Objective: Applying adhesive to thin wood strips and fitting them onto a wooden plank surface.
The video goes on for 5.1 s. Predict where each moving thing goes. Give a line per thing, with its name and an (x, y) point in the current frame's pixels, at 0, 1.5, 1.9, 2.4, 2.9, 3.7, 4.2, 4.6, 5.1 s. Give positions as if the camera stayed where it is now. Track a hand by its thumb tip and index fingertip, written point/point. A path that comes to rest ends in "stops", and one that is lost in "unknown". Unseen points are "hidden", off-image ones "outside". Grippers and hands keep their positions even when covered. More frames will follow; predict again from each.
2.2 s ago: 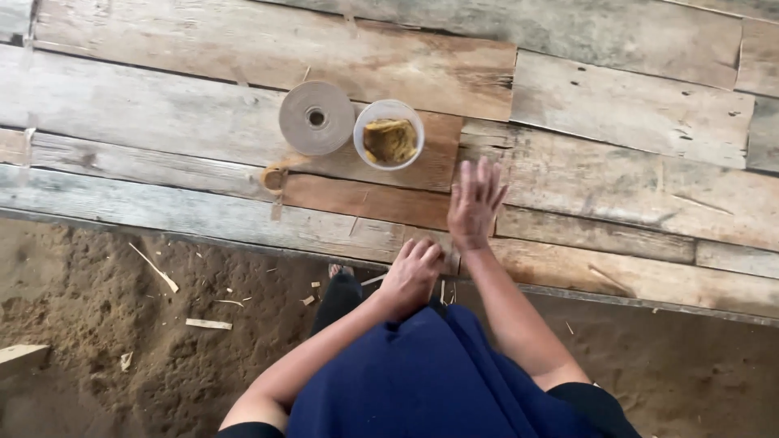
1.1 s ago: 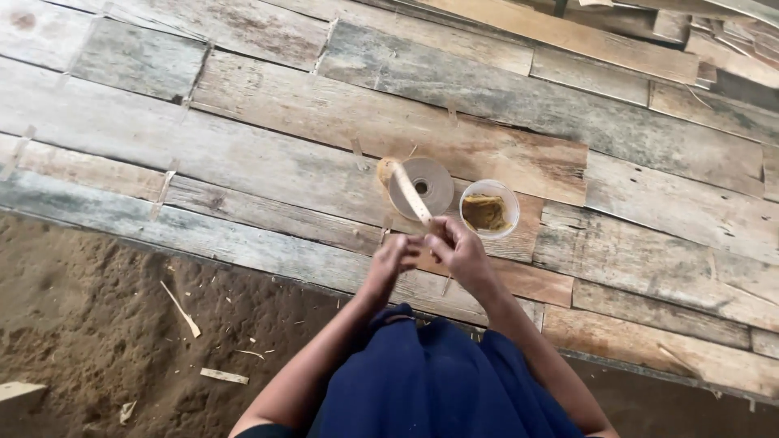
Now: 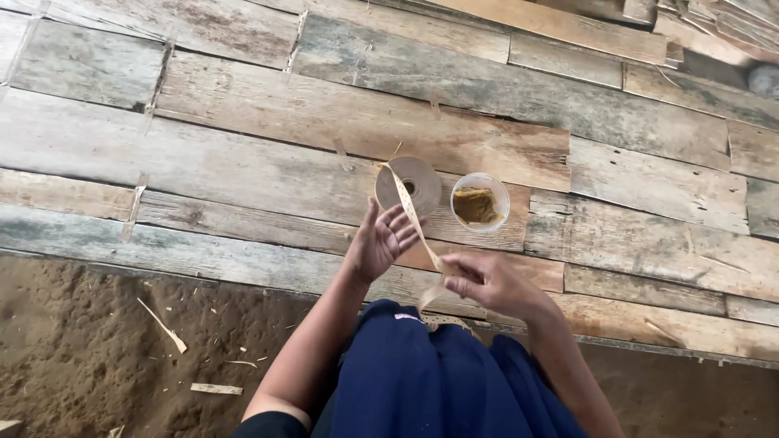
perforated brown paper tape strip: (416, 225) (481, 264) (620, 283) (636, 323) (576, 330) (503, 256) (514, 243) (468, 221) (461, 212)
left hand: (367, 199)/(402, 205) (427, 228)/(433, 215) (447, 281)/(443, 268) (447, 275)/(462, 263) (470, 270)/(493, 240) (415, 198)/(383, 163) (484, 263)/(481, 273) (442, 231)/(443, 220) (441, 232)/(440, 212)
right hand: (444, 280)/(437, 265) (578, 326)/(548, 287) (715, 327)/(706, 298) (695, 350)/(727, 372) (477, 266)/(488, 251) (546, 238)/(532, 237) (549, 203)/(549, 184) (536, 201)/(547, 184) (438, 259)/(438, 223)

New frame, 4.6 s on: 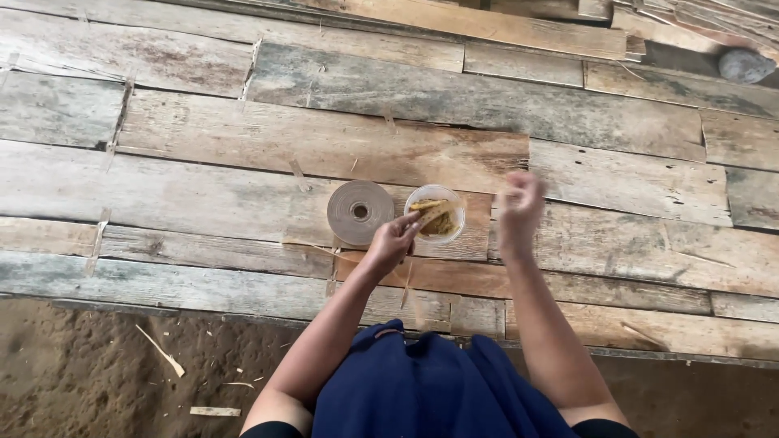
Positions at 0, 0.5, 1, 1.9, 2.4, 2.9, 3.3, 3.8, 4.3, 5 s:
perforated brown paper tape strip: (438, 214) (437, 208) (403, 274) (561, 341) (539, 330) (522, 333) (524, 336) (530, 338) (528, 339) (540, 332)
left hand: (416, 226)/(419, 216) (415, 227)/(415, 208) (404, 224)/(411, 213) (493, 316)/(498, 314) (497, 315)/(494, 305) (495, 322)/(489, 308) (492, 322)/(487, 313) (490, 322)/(486, 317) (509, 319)/(488, 307) (509, 321)/(487, 309)
right hand: (503, 191)/(511, 173) (418, 255)/(416, 219) (428, 249)/(413, 216) (569, 312)/(569, 313) (512, 320)/(511, 319) (509, 322)/(511, 323) (514, 320)/(520, 324) (516, 324)/(522, 328) (525, 323)/(519, 327) (547, 299)/(545, 307)

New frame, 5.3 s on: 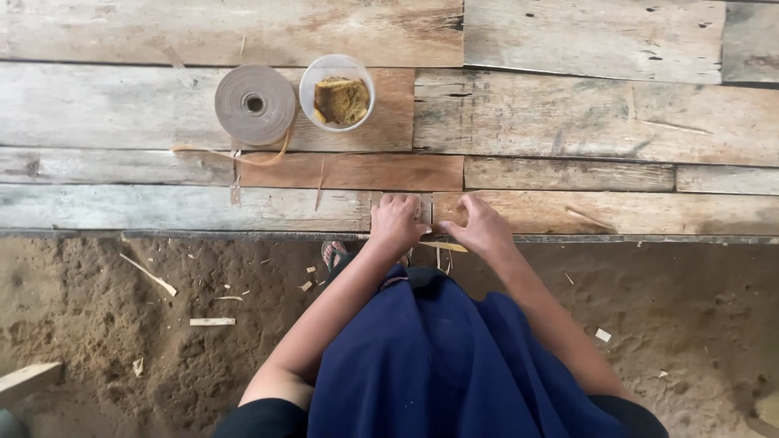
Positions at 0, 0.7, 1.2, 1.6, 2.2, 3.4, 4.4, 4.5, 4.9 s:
perforated brown paper tape strip: (446, 246) (442, 245) (457, 248) (386, 225) (348, 189) (342, 184) (393, 210) (393, 210) (394, 217)
left hand: (423, 227)/(412, 214) (415, 232)/(408, 214) (448, 200)/(444, 197) (361, 154)/(360, 152) (328, 104)/(325, 98) (319, 143)/(321, 148) (394, 182)/(385, 166) (394, 180)/(387, 168) (392, 198)/(397, 182)
right hand: (443, 227)/(461, 212) (444, 232)/(459, 211) (443, 214)/(439, 194) (370, 189)/(370, 199) (353, 159)/(370, 170) (357, 216)/(357, 212) (390, 231)/(386, 240) stops

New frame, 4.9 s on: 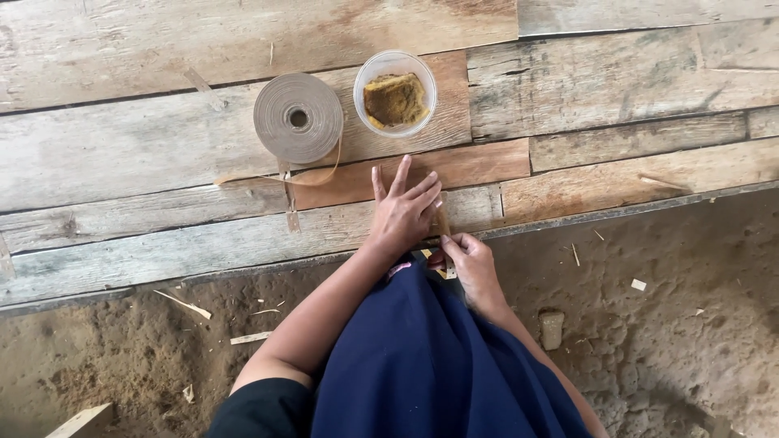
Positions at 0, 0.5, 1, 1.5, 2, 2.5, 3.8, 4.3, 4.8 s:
perforated brown paper tape strip: (442, 221) (438, 230) (434, 244) (440, 237) (469, 231) (501, 224) (485, 238) (478, 201) (405, 190)
left hand: (438, 202)/(440, 184) (440, 211)/(436, 182) (438, 234)/(431, 185) (434, 235)/(430, 183) (431, 235)/(421, 177) (428, 235)/(408, 173) (491, 199)/(488, 196) (467, 171)/(468, 169) (372, 101)/(366, 102)
right hand: (443, 238)/(438, 246) (430, 249)/(429, 257) (428, 252)/(427, 259) (447, 250)/(447, 258) (463, 187)/(479, 173) (420, 190)/(462, 152) (478, 216)/(474, 214) (484, 221)/(483, 222) (385, 133)/(404, 71)

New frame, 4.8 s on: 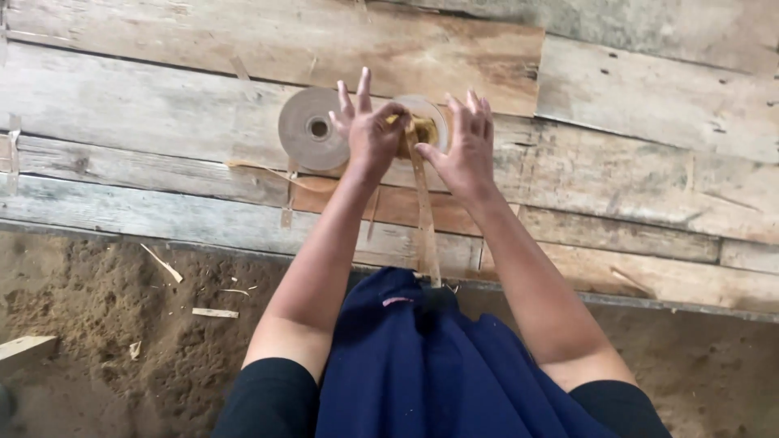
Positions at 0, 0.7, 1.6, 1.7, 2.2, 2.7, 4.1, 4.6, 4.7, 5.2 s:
perforated brown paper tape strip: (424, 207) (415, 153) (505, 244) (508, 244) (507, 250) (499, 250) (493, 252) (491, 258) (492, 258) (492, 269)
left hand: (413, 119)/(407, 118) (415, 56)/(408, 57) (505, 219)/(502, 215) (507, 220)/(504, 215) (508, 224)/(505, 215) (504, 224)/(506, 217) (501, 220)/(503, 216) (500, 237)/(503, 217) (500, 238)/(504, 218) (496, 259)/(502, 216)
right hand: (418, 150)/(450, 98) (419, 153)/(413, 132) (502, 264)/(498, 273) (508, 269)/(505, 279) (507, 274)/(503, 285) (495, 277)/(492, 281) (484, 273)/(480, 281) (485, 271)/(480, 278) (484, 273)/(480, 278) (486, 281)/(482, 280)

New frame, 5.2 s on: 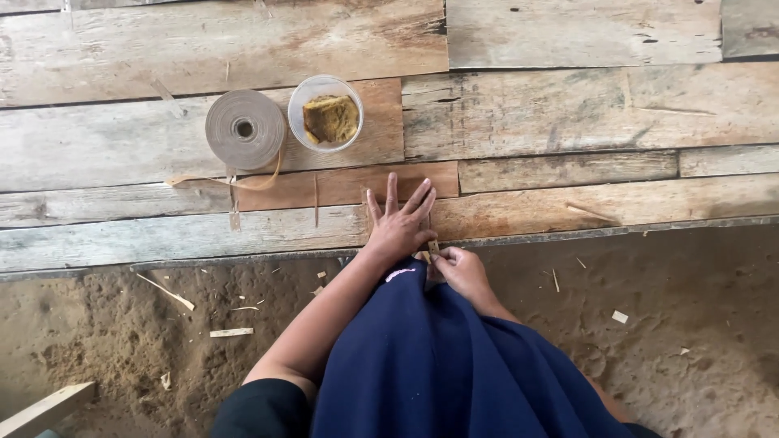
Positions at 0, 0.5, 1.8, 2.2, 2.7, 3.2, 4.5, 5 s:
perforated brown paper tape strip: (433, 248) (438, 249) (496, 216) (472, 253) (430, 185) (351, 122) (243, 206) (283, 204)
left hand: (435, 238)/(433, 195) (430, 240)/(431, 192) (425, 239)/(409, 178) (428, 242)/(407, 178) (451, 206)/(401, 144) (324, 205)/(346, 206) (105, 251)/(160, 277) (295, 298)/(314, 308)
right hand: (428, 261)/(430, 262) (439, 247)/(442, 255) (425, 197)/(453, 155) (421, 199)/(447, 154) (411, 156)/(415, 136) (381, 29)/(389, 29) (326, 197)/(285, 159) (282, 125)/(272, 75)

